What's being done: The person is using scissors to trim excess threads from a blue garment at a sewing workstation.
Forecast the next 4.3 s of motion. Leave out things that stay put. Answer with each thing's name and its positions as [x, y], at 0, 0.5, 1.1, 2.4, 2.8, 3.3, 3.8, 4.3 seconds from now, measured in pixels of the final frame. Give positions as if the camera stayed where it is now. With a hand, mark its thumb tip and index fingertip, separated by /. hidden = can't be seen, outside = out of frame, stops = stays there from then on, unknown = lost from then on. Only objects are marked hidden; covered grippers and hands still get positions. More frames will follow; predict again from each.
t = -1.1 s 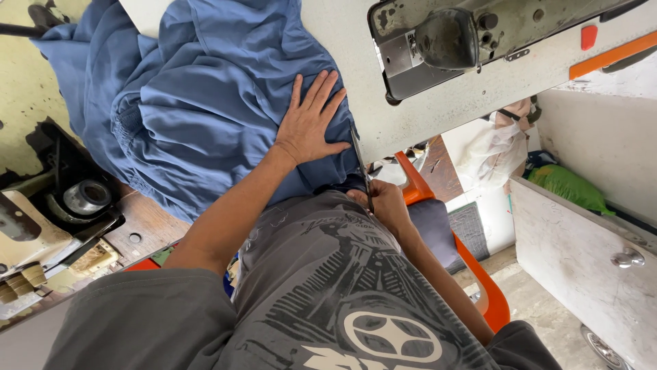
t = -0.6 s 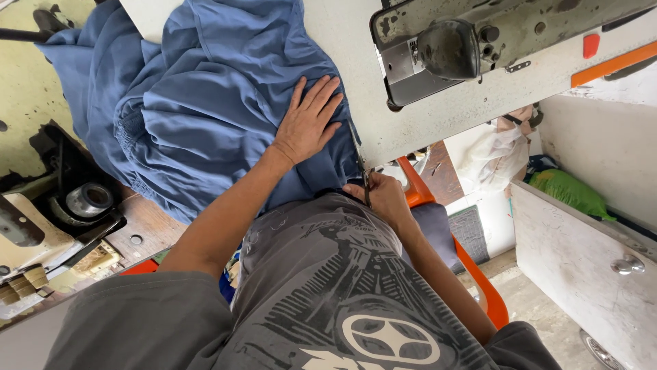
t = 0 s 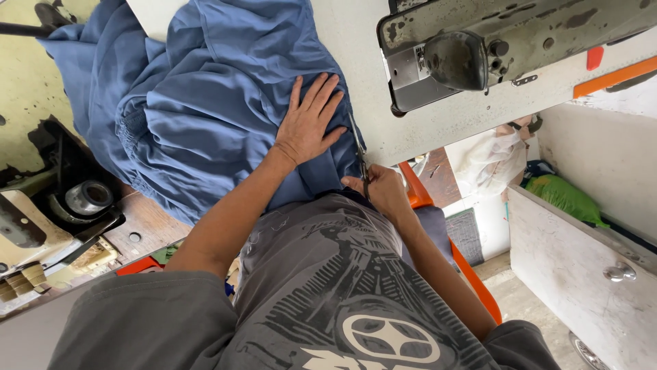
blue garment: [216, 111] [215, 111] [215, 111] [220, 114] [233, 124] [233, 133] [213, 150] [202, 159]
metal scissors: [361, 161] [362, 161] [362, 152] [374, 145] [447, 120] [461, 102] stops
left hand: [347, 126]/[344, 94] [348, 127]/[342, 94] [349, 127]/[337, 103] [348, 132]/[336, 106] outside [260, 71]/[251, 67] [274, 113]/[277, 99] [208, 165]/[221, 167]
right hand: [348, 184]/[368, 190] [349, 187]/[366, 192] [345, 168]/[372, 178] [376, 173]/[386, 178] [426, 148]/[439, 162] [324, 93]/[337, 76] [344, 112]/[346, 111] [371, 129]/[369, 126]

